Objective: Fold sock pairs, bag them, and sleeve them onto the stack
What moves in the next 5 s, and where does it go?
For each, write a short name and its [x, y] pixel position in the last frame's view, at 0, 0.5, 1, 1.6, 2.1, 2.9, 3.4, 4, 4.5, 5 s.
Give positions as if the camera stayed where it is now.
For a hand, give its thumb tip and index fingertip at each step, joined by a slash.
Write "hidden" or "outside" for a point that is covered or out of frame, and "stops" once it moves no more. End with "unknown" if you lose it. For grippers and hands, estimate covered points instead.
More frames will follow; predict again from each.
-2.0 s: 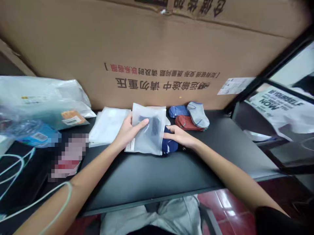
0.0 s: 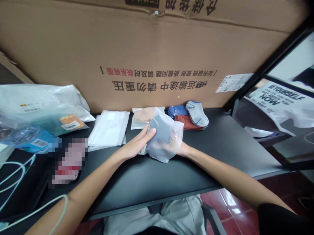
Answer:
navy blue sock pair: [161, 134] [160, 136] [159, 137] [159, 136] [153, 135] [165, 118] [166, 119] [160, 120] [151, 115] [152, 114]
frosted plastic zip bag: [162, 135] [162, 136] [160, 137] [160, 136] [154, 135] [166, 117] [166, 120] [161, 121] [150, 115] [151, 114]
left hand: [155, 130]/[159, 123] [157, 132]/[159, 125] [157, 131]/[157, 127] [156, 129]/[155, 123] [155, 129]/[148, 117] [152, 128]/[150, 130] [158, 132]/[156, 140] [154, 129]/[149, 137] [136, 118]/[133, 122] [137, 119]/[138, 119]

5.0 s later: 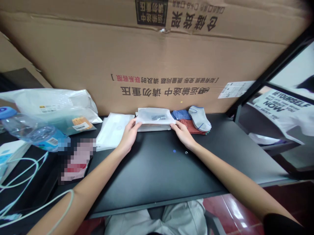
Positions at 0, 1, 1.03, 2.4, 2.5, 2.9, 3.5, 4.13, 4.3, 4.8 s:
frosted plastic zip bag: [113, 130] [111, 126] [111, 126] [160, 175] [160, 175] [143, 146] [148, 153] [142, 158] [139, 162] [133, 164]
left hand: [142, 122]/[143, 122] [133, 125]/[132, 120] [133, 126]/[131, 120] [158, 137]/[157, 142] [159, 138]/[157, 143] [132, 117]/[133, 121] [147, 125]/[148, 124] [159, 146]/[153, 152] [160, 150]/[152, 155] [158, 146]/[151, 152]
right hand: [171, 123]/[168, 124] [170, 128]/[170, 116] [170, 128]/[170, 117] [159, 140]/[166, 147] [160, 140]/[168, 148] [158, 145]/[167, 154] [158, 146]/[164, 153] [162, 137]/[166, 147] [184, 114]/[181, 121] [199, 111]/[202, 104]

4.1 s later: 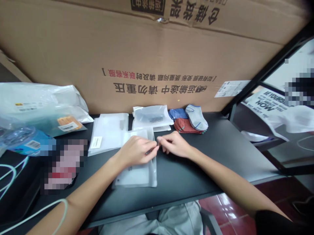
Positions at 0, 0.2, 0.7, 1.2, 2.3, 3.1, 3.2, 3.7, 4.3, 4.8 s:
frosted plastic zip bag: [137, 164] [135, 168] [127, 172] stops
gray sock pair with blue trim: [196, 117] [196, 117] [194, 116] [168, 151] [158, 157] [158, 161] stops
left hand: [156, 147]/[149, 153] [157, 151]/[149, 157] [154, 147]/[148, 153] [151, 144]/[148, 148] [151, 135]/[149, 137] [154, 143]/[151, 142] [154, 144]/[152, 144] [154, 144]/[154, 138] [155, 144]/[155, 134] [154, 144]/[155, 139]
right hand: [159, 137]/[163, 147] [181, 113]/[179, 120] [196, 110]/[200, 102] [168, 142]/[161, 127] [161, 141]/[158, 140] [163, 143]/[156, 137] [163, 142]/[159, 138] [163, 144]/[161, 143] [164, 144]/[158, 135] [164, 144]/[158, 141]

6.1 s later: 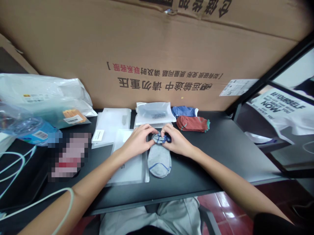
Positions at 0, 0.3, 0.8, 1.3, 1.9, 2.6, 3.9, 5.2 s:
gray sock pair with blue trim: [159, 157] [159, 157] [160, 157] [160, 157] [160, 157] [159, 157] [161, 161] [167, 146]
left hand: [156, 139]/[158, 135] [155, 139]/[157, 139] [156, 140]/[157, 134] [156, 140]/[157, 136] [154, 140]/[156, 134] [152, 142]/[155, 134] [160, 133]/[163, 133] [160, 134]/[159, 129]
right hand: [164, 142]/[164, 139] [165, 142]/[160, 134] [166, 142]/[161, 142] [166, 142]/[161, 141] [165, 143]/[161, 138] [163, 144]/[158, 136] [161, 138]/[159, 136] [161, 135]/[159, 136]

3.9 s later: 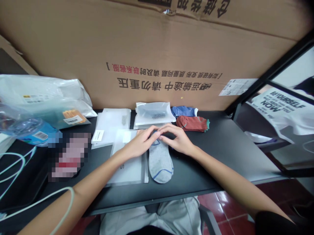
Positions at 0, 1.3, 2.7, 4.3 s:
frosted plastic zip bag: [129, 163] [129, 163] [144, 154] [164, 134]
gray sock pair with blue trim: [160, 161] [167, 146] [169, 142] [166, 141]
left hand: [160, 133]/[163, 133] [159, 134]/[159, 129] [149, 132]/[145, 129] [161, 135]/[159, 122]
right hand: [160, 138]/[159, 136] [161, 135]/[158, 136] [162, 133]/[159, 134] [164, 131]/[157, 125]

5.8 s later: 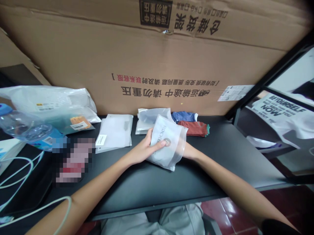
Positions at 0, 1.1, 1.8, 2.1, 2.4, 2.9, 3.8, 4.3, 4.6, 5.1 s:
frosted plastic zip bag: [166, 142] [165, 140] [160, 135] [165, 129] [162, 155] [169, 182] [162, 129] [162, 115] [157, 114] [157, 114]
gray sock pair with blue trim: [165, 144] [163, 141] [160, 135] [162, 130] [161, 153] [167, 179] [160, 131] [161, 116] [157, 115] [157, 116]
left hand: [165, 143]/[161, 129] [165, 141]/[158, 129] [155, 130]/[163, 132] [143, 120]/[154, 122] [151, 126]/[153, 131] [165, 141]/[161, 149] [141, 118]/[142, 125] [138, 120]/[145, 117] [147, 128]/[145, 116] [146, 131]/[144, 115]
right hand: [163, 144]/[157, 135] [163, 138]/[159, 131] [175, 126]/[176, 125] [180, 119]/[185, 125] [182, 118]/[177, 132] [164, 138]/[171, 147] [184, 120]/[185, 129] [191, 119]/[185, 119] [173, 127]/[172, 116] [170, 130]/[170, 117]

